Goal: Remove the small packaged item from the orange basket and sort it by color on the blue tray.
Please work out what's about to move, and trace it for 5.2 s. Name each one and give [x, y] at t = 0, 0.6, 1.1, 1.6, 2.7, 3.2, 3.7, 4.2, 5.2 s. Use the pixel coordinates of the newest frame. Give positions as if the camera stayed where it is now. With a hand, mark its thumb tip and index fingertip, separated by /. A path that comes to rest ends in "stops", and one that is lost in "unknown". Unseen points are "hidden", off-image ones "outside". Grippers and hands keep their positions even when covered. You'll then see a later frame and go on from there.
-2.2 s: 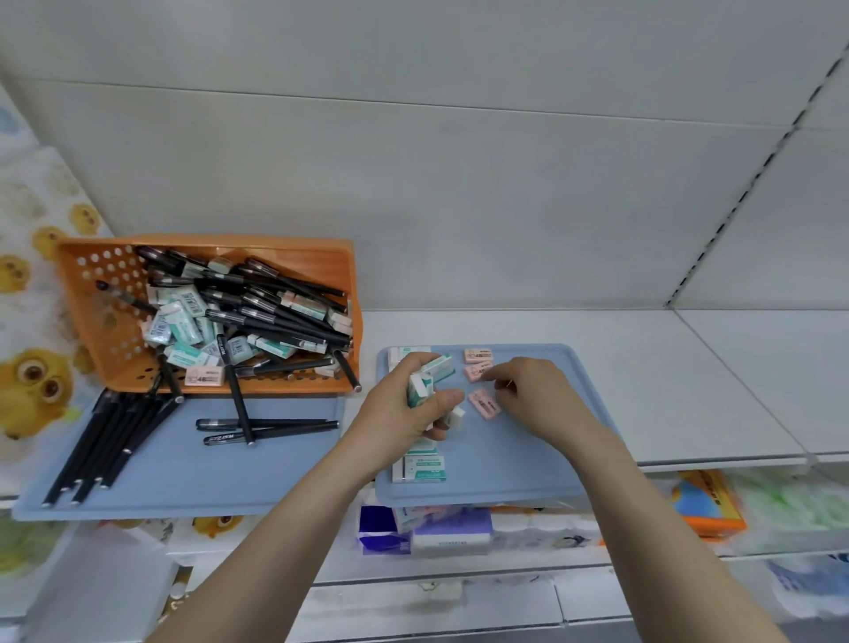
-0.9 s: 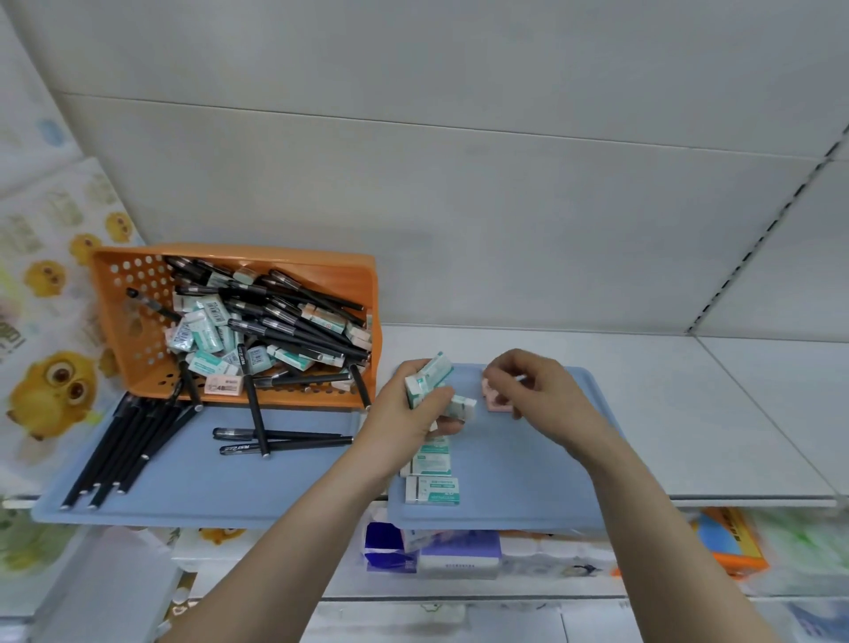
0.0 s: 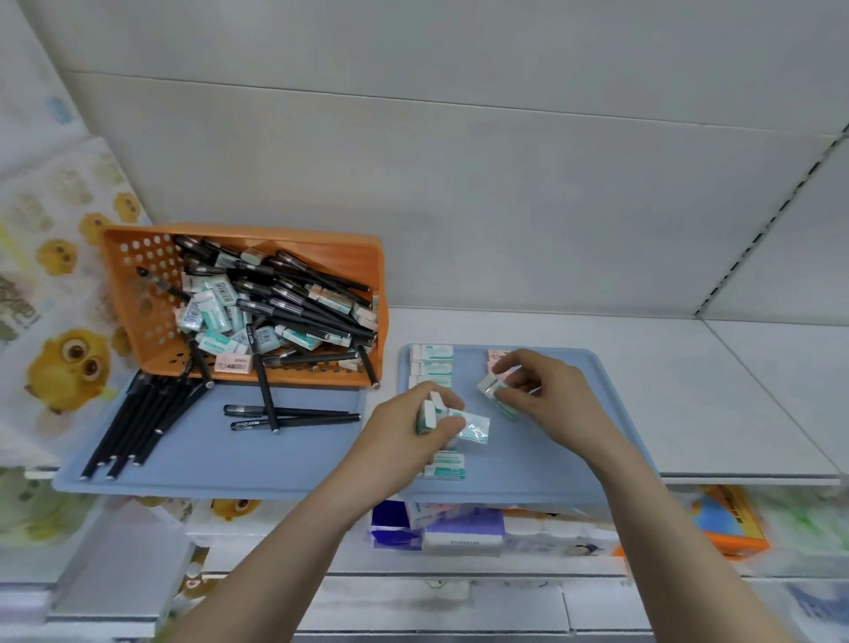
green and white eraser: [496, 391] [433, 370] [430, 363] stops
green and white eraser: [468, 427] [413, 431] [439, 412] [443, 384] [431, 380] stops
green and white eraser: [436, 406] [374, 417] [392, 396] [412, 422] [444, 396] [436, 399] [428, 398] stops
green and white eraser: [426, 416] [365, 430] [384, 411] [403, 435] [379, 412] [392, 413] [460, 399] [432, 412] [432, 416]
left hand: [459, 414]/[463, 406] [399, 428]/[403, 412] [423, 413]/[416, 396] [444, 437]/[428, 425] [421, 408]/[394, 400] [386, 411]/[396, 388] [396, 428]/[406, 418] [419, 423]/[416, 373] [403, 423]/[410, 406]
right hand: [500, 393]/[498, 377] [434, 376]/[425, 367] [446, 375]/[449, 377] [450, 392]/[445, 387] [459, 392]/[451, 373] [437, 408]/[443, 391] [472, 392]/[472, 386] [459, 354]/[451, 333] [458, 345]/[447, 336]

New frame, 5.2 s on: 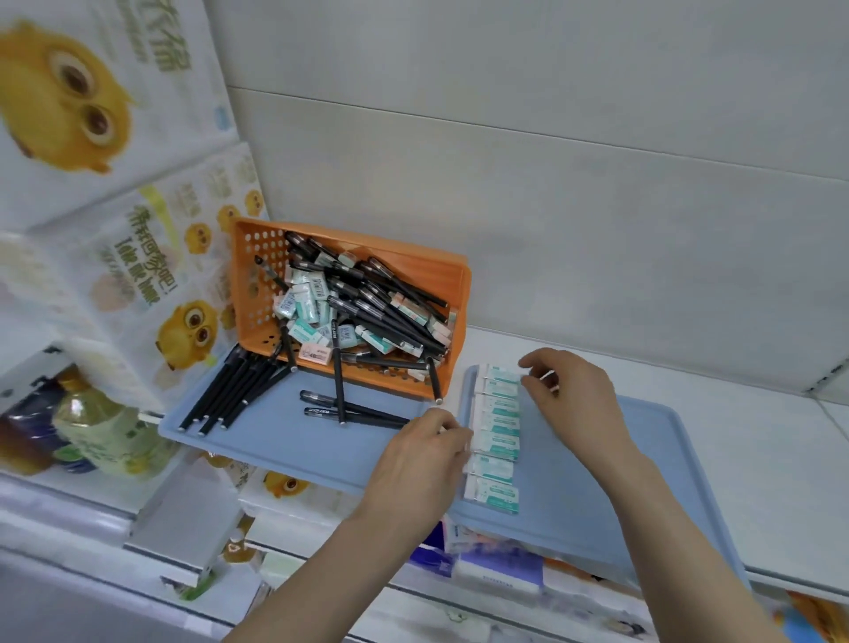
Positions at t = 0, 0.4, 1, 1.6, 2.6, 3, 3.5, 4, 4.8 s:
bunch of black pens: hidden [393, 316] [393, 316] [370, 307] [369, 312] [369, 314] [364, 310] [367, 323] [393, 332]
left hand: [465, 445]/[473, 428] [326, 340]/[332, 312] [351, 322]/[368, 290] [324, 340]/[330, 296] [329, 336]/[328, 288] [328, 334]/[327, 302] [322, 337]/[326, 309] [307, 388]/[323, 372] [286, 398]/[299, 387]
right hand: [531, 377]/[521, 366] [419, 327]/[406, 301] [403, 297]/[409, 292] [370, 319]/[391, 299] [374, 323]/[385, 296] [386, 336]/[370, 292] [391, 329]/[367, 293] [357, 341]/[371, 320] [374, 353]/[379, 340]

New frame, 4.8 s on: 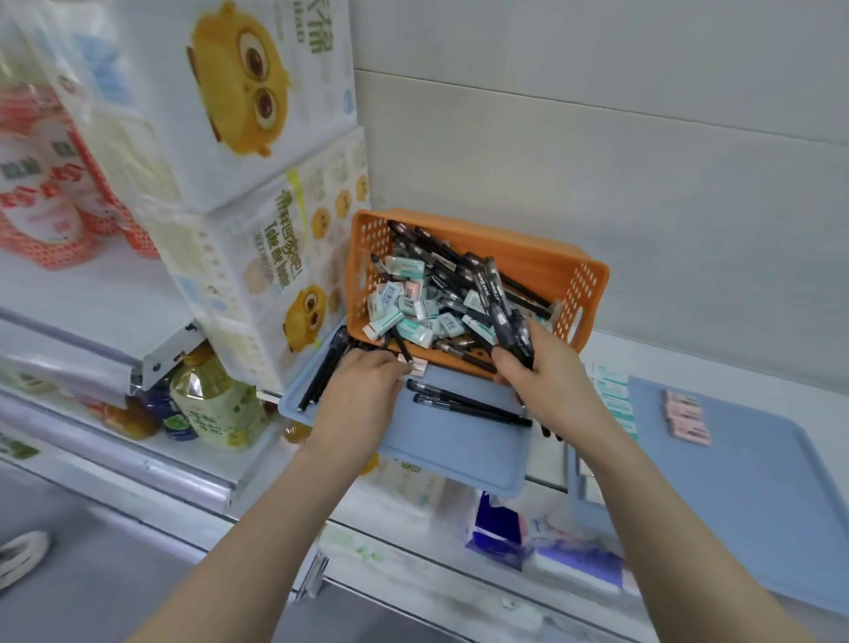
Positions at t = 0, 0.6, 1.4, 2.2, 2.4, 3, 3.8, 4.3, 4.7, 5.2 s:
bunch of black pens: [509, 325] [439, 405] [429, 394] [443, 401] [467, 414] stops
green and white eraser: hidden hidden hidden hidden hidden hidden [452, 324] [506, 298] [668, 372] [616, 471]
green and white eraser: hidden hidden hidden hidden hidden hidden hidden [468, 291] [497, 324] [548, 364]
green and white eraser: hidden hidden hidden hidden hidden hidden hidden hidden [509, 347] [552, 397]
left hand: [392, 385]/[404, 375] [418, 424]/[418, 389] [375, 386]/[398, 359] [404, 397]/[396, 383] [392, 404]/[394, 393] [382, 381]/[394, 380] [387, 329]/[392, 302] [473, 286]/[475, 279] [515, 318]/[513, 308] [563, 368]/[561, 347]
right hand: [495, 346]/[497, 333] [435, 431]/[450, 377] [423, 430]/[448, 381] [446, 433]/[465, 372] [463, 387]/[472, 354] [417, 334]/[413, 295] [466, 335]/[458, 304] [479, 309]/[496, 285] [651, 372]/[666, 366] [624, 480]/[621, 466]

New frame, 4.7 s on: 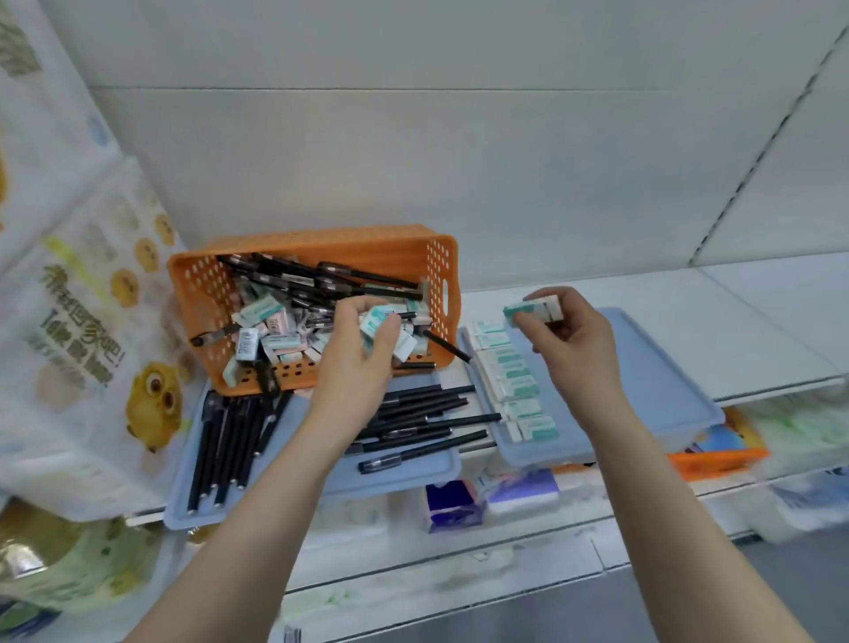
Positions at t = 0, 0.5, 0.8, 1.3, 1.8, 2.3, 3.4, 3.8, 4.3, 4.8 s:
green and white eraser: [533, 310] [525, 407] [531, 410] [529, 407] [529, 407] [529, 407] [529, 407] hidden hidden hidden
small green eraser: hidden hidden hidden [483, 372] [618, 338] [604, 350] [591, 328] [586, 321] stops
green and white eraser: [379, 325] [439, 343] [445, 360] [479, 385] [499, 348] [514, 352] [571, 337] [549, 413] [545, 417] hidden
green and white eraser: [399, 342] [454, 371] [463, 385] [498, 400] [509, 366] [532, 360] [511, 332] [485, 376] [529, 383] [608, 348]
left hand: [394, 313]/[388, 303] [453, 341]/[444, 323] [459, 357]/[448, 341] [507, 380]/[486, 352] [502, 356]/[503, 330] [530, 342]/[517, 323] [518, 337]/[524, 308] [488, 375]/[499, 345] [528, 394]/[505, 324] [554, 359]/[558, 334]
right hand: [521, 315]/[530, 305] [533, 411]/[527, 401] [528, 408]/[520, 396] [503, 364]/[494, 360] [623, 334]/[624, 328] [594, 359]/[600, 339] [577, 327]/[567, 313] [558, 419]/[550, 402] [546, 379]/[540, 370] [624, 346]/[617, 341]

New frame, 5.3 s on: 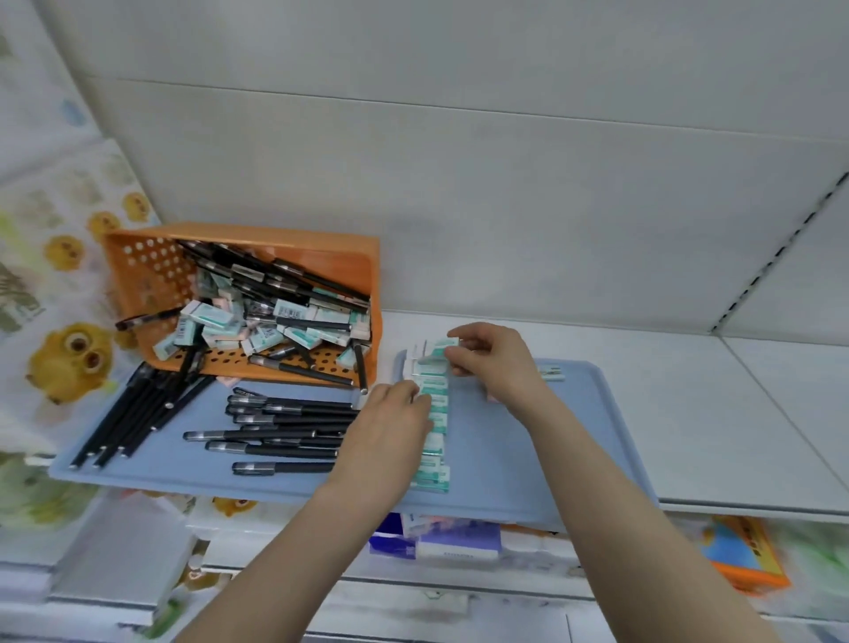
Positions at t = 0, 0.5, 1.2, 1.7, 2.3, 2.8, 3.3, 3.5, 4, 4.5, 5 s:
orange plastic basket: [247, 305] [247, 305] [247, 305] [247, 305] [247, 305] [274, 289] [279, 291] [282, 291] [282, 291] [280, 289] [307, 280]
bunch of black pens: [285, 427] [285, 427] [285, 427] [255, 423] stops
green and white eraser: [440, 350] [408, 366] hidden hidden hidden hidden hidden hidden hidden hidden hidden
black pen: [361, 367] [361, 367] [302, 393] [276, 395] hidden hidden hidden hidden hidden hidden hidden
black pen: [302, 370] [302, 370] [298, 362] [282, 372] hidden hidden hidden hidden hidden hidden hidden
black pen: hidden hidden hidden hidden hidden hidden hidden hidden [30, 234] [64, 277] [64, 277]
left hand: [423, 418]/[426, 407] [326, 391]/[334, 377] [205, 363]/[210, 349] [181, 376]/[182, 369] [227, 414]/[233, 389] [150, 367]/[197, 325] [170, 350]/[226, 309] [206, 353]/[222, 318] [278, 280]/[289, 256] [200, 364]/[214, 339] [208, 366]/[210, 356]
right hand: [452, 352]/[452, 339] [406, 368]/[385, 356] [328, 377]/[318, 381] [287, 453]/[295, 409] [342, 303]/[362, 293] [382, 279]/[386, 284] [384, 276]/[388, 284] [385, 276]/[390, 284] [383, 275]/[391, 285] [387, 276]/[390, 283] [422, 266]/[422, 276]

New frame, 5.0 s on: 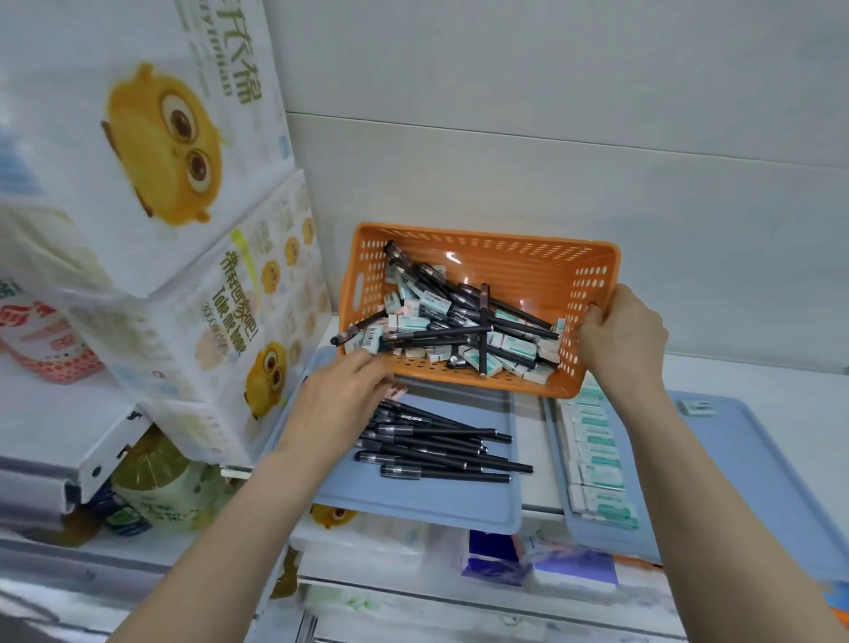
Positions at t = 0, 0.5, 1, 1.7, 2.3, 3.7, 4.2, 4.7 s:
orange plastic basket: [478, 309] [489, 319] [488, 315] [467, 326] stops
pink packaged eraser: [395, 391] [394, 388] [393, 384] [404, 391] [402, 390] [682, 455] [654, 435] [654, 434]
left hand: [383, 389]/[387, 380] [401, 387]/[376, 389] [392, 383]/[381, 382] [403, 394]/[395, 400] [403, 393]/[396, 395] [613, 441]/[606, 420] [610, 444]/[604, 419] [406, 371]/[419, 340]
right hand: [601, 300]/[596, 310] [614, 316]/[610, 326] [611, 325]/[606, 332] [575, 322]/[578, 341] [580, 332]/[604, 310] [670, 459]/[667, 437] [648, 450]/[650, 440] [499, 341]/[483, 323]

